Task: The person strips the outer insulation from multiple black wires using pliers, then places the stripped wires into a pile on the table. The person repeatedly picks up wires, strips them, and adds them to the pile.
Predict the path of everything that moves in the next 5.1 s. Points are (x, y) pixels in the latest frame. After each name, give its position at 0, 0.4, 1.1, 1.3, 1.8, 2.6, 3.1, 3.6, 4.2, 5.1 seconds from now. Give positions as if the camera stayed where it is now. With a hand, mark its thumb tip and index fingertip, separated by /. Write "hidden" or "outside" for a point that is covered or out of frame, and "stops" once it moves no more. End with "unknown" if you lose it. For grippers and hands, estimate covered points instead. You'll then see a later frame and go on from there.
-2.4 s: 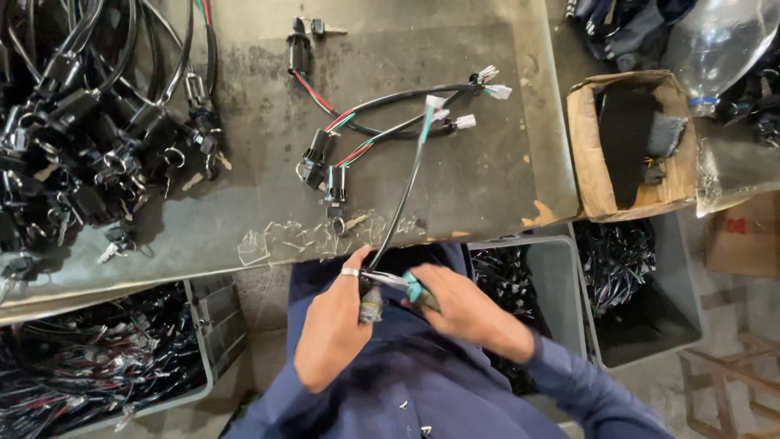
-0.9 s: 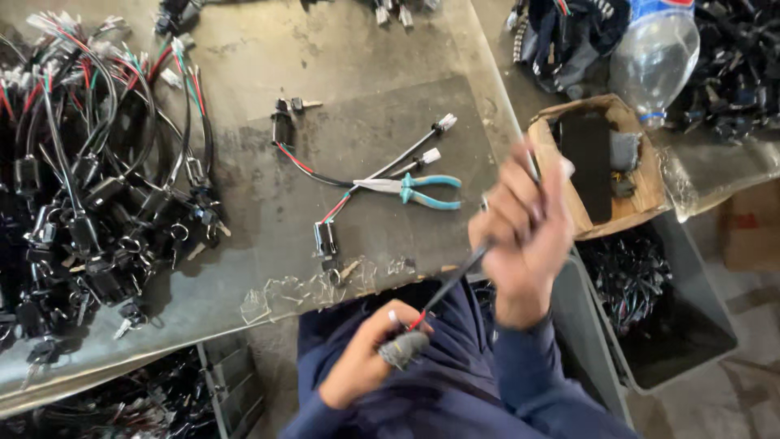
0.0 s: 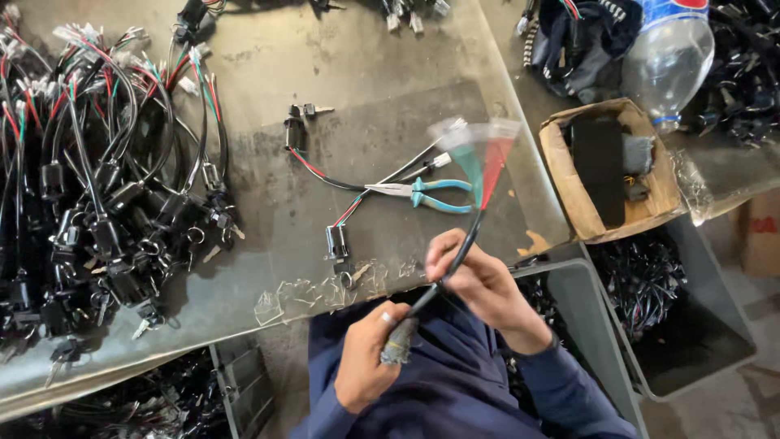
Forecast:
teal-handled pliers: (422, 193) (422, 193) (422, 193) (422, 193) (422, 193) (421, 326) (432, 296) (438, 310) (430, 317) (433, 317)
key switch with black cable: (451, 268) (470, 286) (415, 248) (407, 257) (458, 258) (419, 250) (461, 249) (410, 244) (410, 241) (431, 262)
left hand: (405, 331)/(411, 313) (399, 325)/(393, 292) (355, 305)/(374, 293) (386, 316)/(377, 291) (381, 305)/(398, 297) (356, 282)/(381, 280) (384, 295)/(403, 287) (403, 319)/(399, 304) (385, 324)/(379, 298) (414, 350)/(423, 303)
right hand: (425, 301)/(418, 296) (418, 313)/(417, 301) (402, 322)/(386, 306) (401, 335)/(389, 306) (405, 337)/(402, 325) (417, 353)/(410, 319) (455, 302)/(432, 273) (464, 315)/(445, 292) (440, 318)/(435, 306) (436, 317)/(416, 307)

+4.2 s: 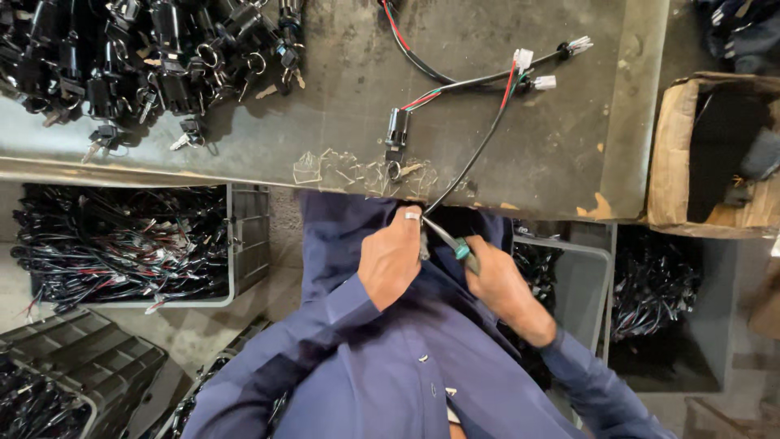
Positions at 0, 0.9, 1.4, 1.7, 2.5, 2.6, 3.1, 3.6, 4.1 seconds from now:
teal-handled pliers: (461, 249) (473, 247) (479, 191) (469, 151) (510, 129) stops
key switch with black cable: (469, 166) (495, 188) (263, 102) hidden hidden hidden hidden hidden hidden
key switch with black cable: (457, 85) (457, 85) (457, 85) (457, 85) (491, 140) (513, 199) (528, 230) (496, 191) (532, 228)
left hand: (411, 239)/(415, 211) (445, 269)/(469, 229) (273, 116)/(236, 51) (399, 122)/(418, 55) (445, 198)/(453, 187) (442, 235)/(450, 233) (453, 268)/(472, 251) (427, 247)/(438, 245) (437, 261)/(446, 224)
right hand: (464, 255)/(464, 242) (465, 252)/(451, 233) (469, 207)/(489, 180) (472, 172)/(484, 137) (593, 97)/(553, 97) (665, 96)/(656, 77) (662, 157)/(624, 174) (482, 218)/(459, 212) (454, 250)/(456, 237)

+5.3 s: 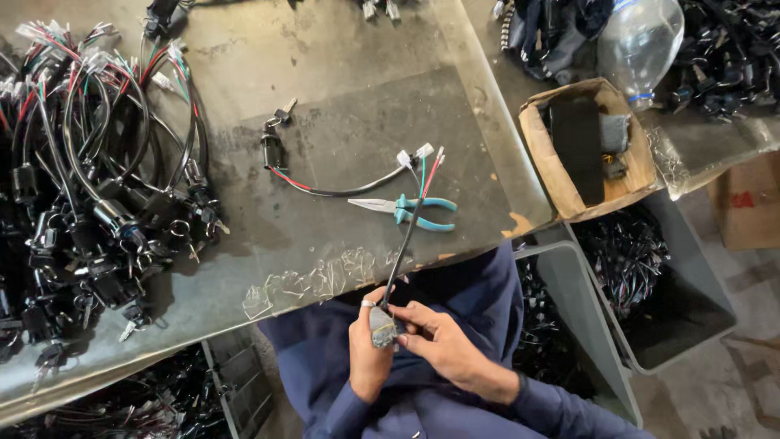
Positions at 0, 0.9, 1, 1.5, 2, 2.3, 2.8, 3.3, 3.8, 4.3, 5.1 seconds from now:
teal-handled pliers: (405, 209) (404, 214) (432, 234) (441, 296) (424, 303) (419, 310) (421, 308) (415, 306) (414, 305) (408, 303) (413, 261)
key switch with black cable: (401, 254) (378, 222) (382, 223) (454, 257) (384, 239) (382, 240) (387, 236) (384, 234) (397, 247) (380, 247) (83, 254)
left hand: (390, 320)/(389, 290) (368, 285)/(367, 278) (360, 283)/(365, 279) (386, 287)/(411, 276) (382, 318)/(385, 287) (380, 312)/(383, 305) (379, 317)/(371, 296) (375, 318)/(363, 287) (395, 335)/(392, 294) (377, 325)/(369, 285) (104, 284)/(22, 258)
right hand: (397, 342)/(384, 315) (417, 232)/(426, 208) (434, 254)/(442, 232) (444, 301)/(430, 275) (437, 316)/(420, 282) (439, 314)/(420, 292) (437, 316)/(422, 300) (426, 323)/(411, 293) (413, 314)/(392, 297) (407, 315)/(399, 299) (419, 259)/(407, 240)

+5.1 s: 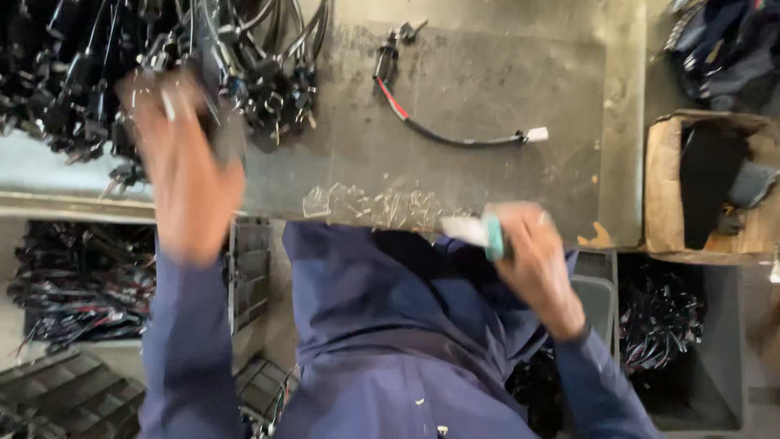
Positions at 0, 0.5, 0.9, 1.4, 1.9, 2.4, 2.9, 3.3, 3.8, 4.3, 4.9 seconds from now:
teal-handled pliers: (490, 235) (491, 182) (511, 172) (511, 172) (511, 172) (511, 172) (511, 172) (511, 172) (511, 172) (511, 172) (539, 227)
key switch with black cable: (424, 132) (452, 80) (516, 214) (532, 268) (488, 265) (486, 255) (491, 249) (448, 206) (471, 236) (525, 281) (443, 184)
left hand: (214, 130)/(163, 69) (395, 107)/(420, 53) (467, 264)/(475, 251) (471, 311)/(479, 292) (446, 292)/(457, 284) (435, 283)/(438, 252) (418, 301)/(444, 256) (413, 261)/(419, 232) (434, 277)/(441, 254) (460, 296)/(468, 275) (413, 228)/(415, 220)
right hand: (494, 237)/(493, 214) (509, 214)/(520, 189) (647, 141)/(617, 145) (673, 211)/(628, 247) (526, 241)/(503, 240) (447, 273)/(450, 261) (434, 273)/(439, 270) (437, 277)/(429, 248) (434, 307)/(431, 278) (457, 305)/(454, 283) (504, 254)/(529, 227)

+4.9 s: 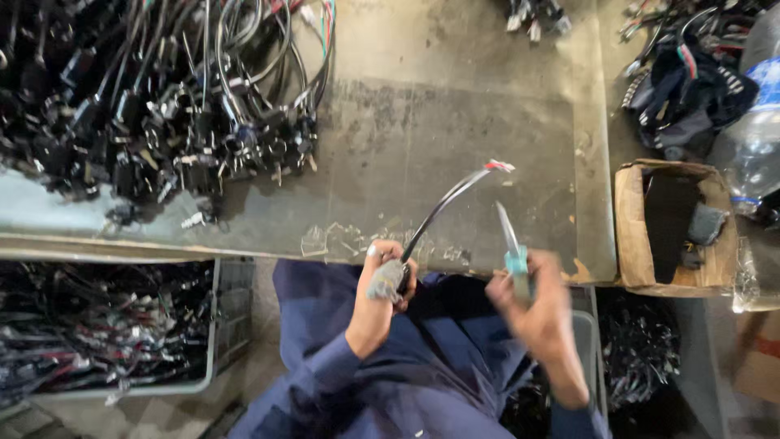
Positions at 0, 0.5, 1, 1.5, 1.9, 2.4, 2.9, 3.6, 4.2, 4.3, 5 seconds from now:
teal-handled pliers: (517, 260) (468, 301) (460, 301) (457, 303) (446, 306) (441, 313) (441, 309) (454, 316) (477, 292) (473, 256) (453, 226)
key switch with black cable: (427, 223) (481, 282) (448, 234) (452, 229) (458, 236) (457, 233) (453, 233) (471, 272) (305, 202) (243, 130) (231, 57)
left hand: (401, 264)/(403, 257) (438, 302)/(445, 280) (422, 312)/(426, 287) (425, 305)/(418, 291) (402, 300)/(402, 278) (412, 304)/(411, 273) (409, 306)/(405, 258) (449, 340)/(447, 317) (314, 238)/(298, 203) (271, 175)/(257, 134) (235, 132)/(240, 78)
right hand: (486, 287)/(507, 261) (473, 307)/(465, 281) (477, 322)/(461, 289) (468, 318)/(457, 296) (450, 319)/(454, 307) (432, 326)/(437, 310) (444, 334)/(435, 304) (430, 329)/(426, 307) (464, 291)/(476, 274) (467, 268)/(487, 239) (461, 239)/(475, 209)

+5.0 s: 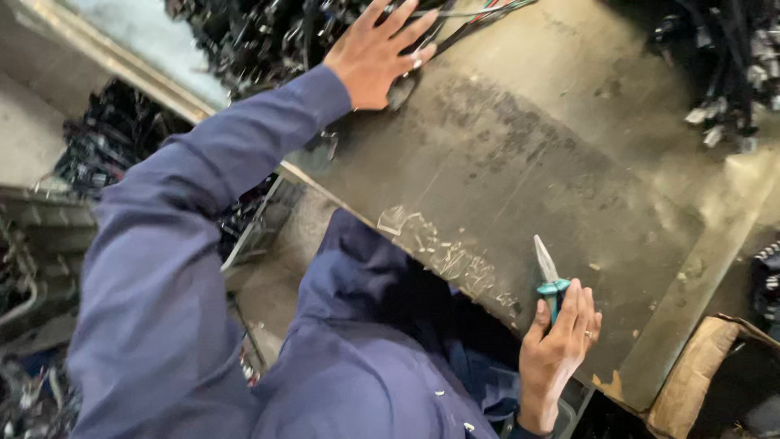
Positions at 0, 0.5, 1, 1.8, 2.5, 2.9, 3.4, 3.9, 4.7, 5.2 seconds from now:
teal-handled pliers: (552, 287) (551, 289) (584, 298) (595, 303) (611, 278) (622, 276) (636, 290) (650, 301) stops
key switch with black cable: (445, 16) (428, 39) hidden hidden hidden hidden hidden hidden hidden hidden
bunch of wired key switches: (725, 61) (725, 61) (725, 61) (725, 61) (762, 21) outside (650, 99) (689, 135) (695, 144) (664, 102)
left hand: (401, 84)/(439, 38) (324, 123)/(320, 56) (509, 375)/(562, 315) outside (716, 9)/(725, 8) outside (627, 41)/(640, 48) (622, 111)/(658, 89) (621, 118)/(664, 87) (608, 15)/outside
right hand: (543, 299)/(576, 280) (541, 297)/(574, 285) (516, 325)/(516, 300) (547, 312)/(593, 299) (559, 297)/(595, 288) (562, 293)/(599, 285) (582, 287)/(636, 273) (695, 161)/(775, 154) (719, 106)/(728, 100) (692, 242)/(743, 186)

